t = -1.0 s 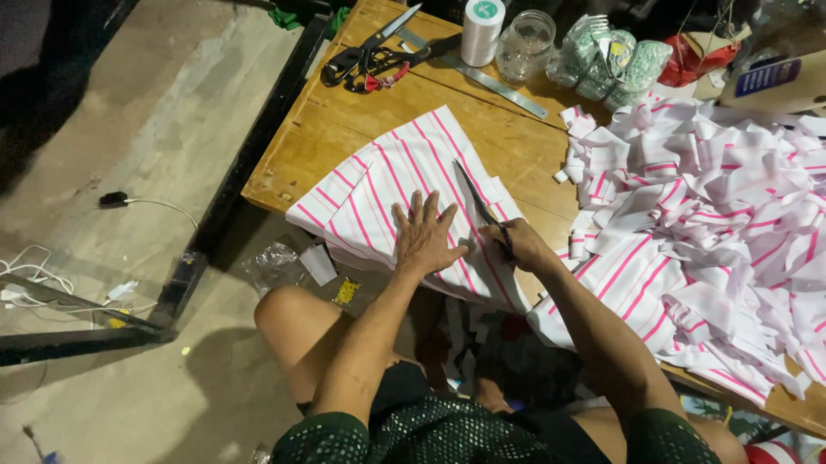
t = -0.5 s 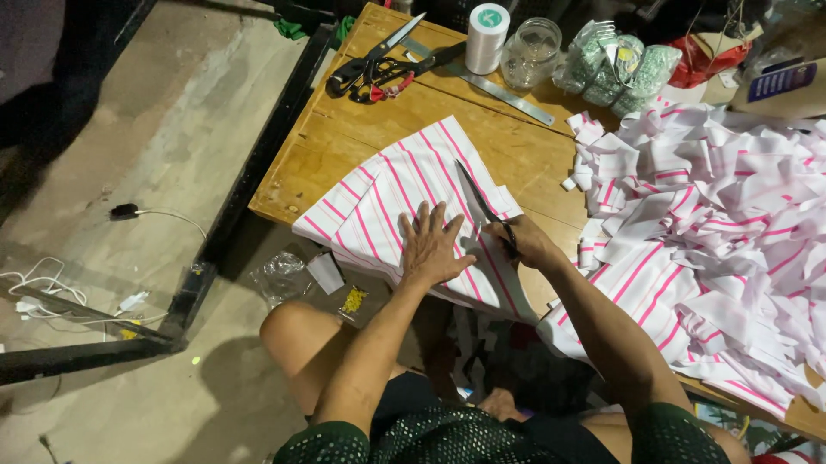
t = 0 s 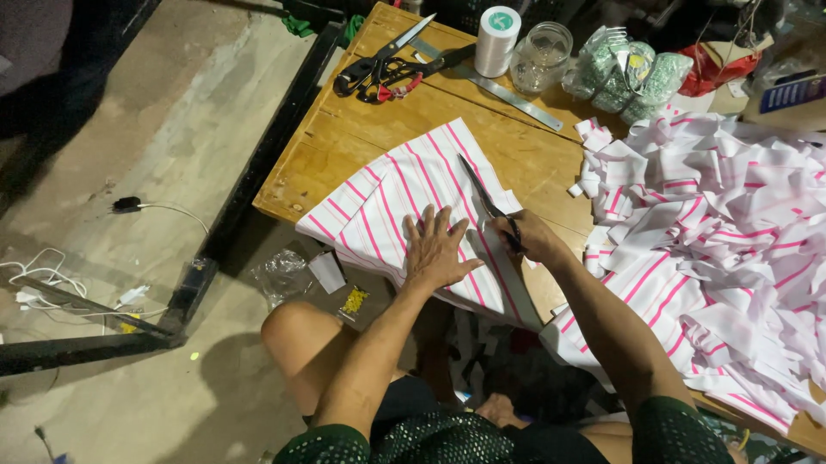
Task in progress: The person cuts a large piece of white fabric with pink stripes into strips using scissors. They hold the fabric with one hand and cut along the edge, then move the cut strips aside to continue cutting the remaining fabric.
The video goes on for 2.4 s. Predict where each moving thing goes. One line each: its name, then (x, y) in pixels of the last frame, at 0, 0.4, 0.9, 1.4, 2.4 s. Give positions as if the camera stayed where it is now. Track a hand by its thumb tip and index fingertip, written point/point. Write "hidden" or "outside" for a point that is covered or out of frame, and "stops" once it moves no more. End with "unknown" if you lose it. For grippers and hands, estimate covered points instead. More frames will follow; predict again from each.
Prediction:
black fabric scissors: (493, 208) (487, 196) (482, 184) stops
left hand: (481, 263)/(466, 221) (479, 264)/(464, 223) (478, 261)/(464, 220) (478, 262)/(464, 220) (465, 244)/(450, 216)
right hand: (490, 225)/(499, 237) (483, 208)/(493, 221) (479, 196)/(491, 211) (473, 187)/(484, 200) (483, 206)/(481, 209)

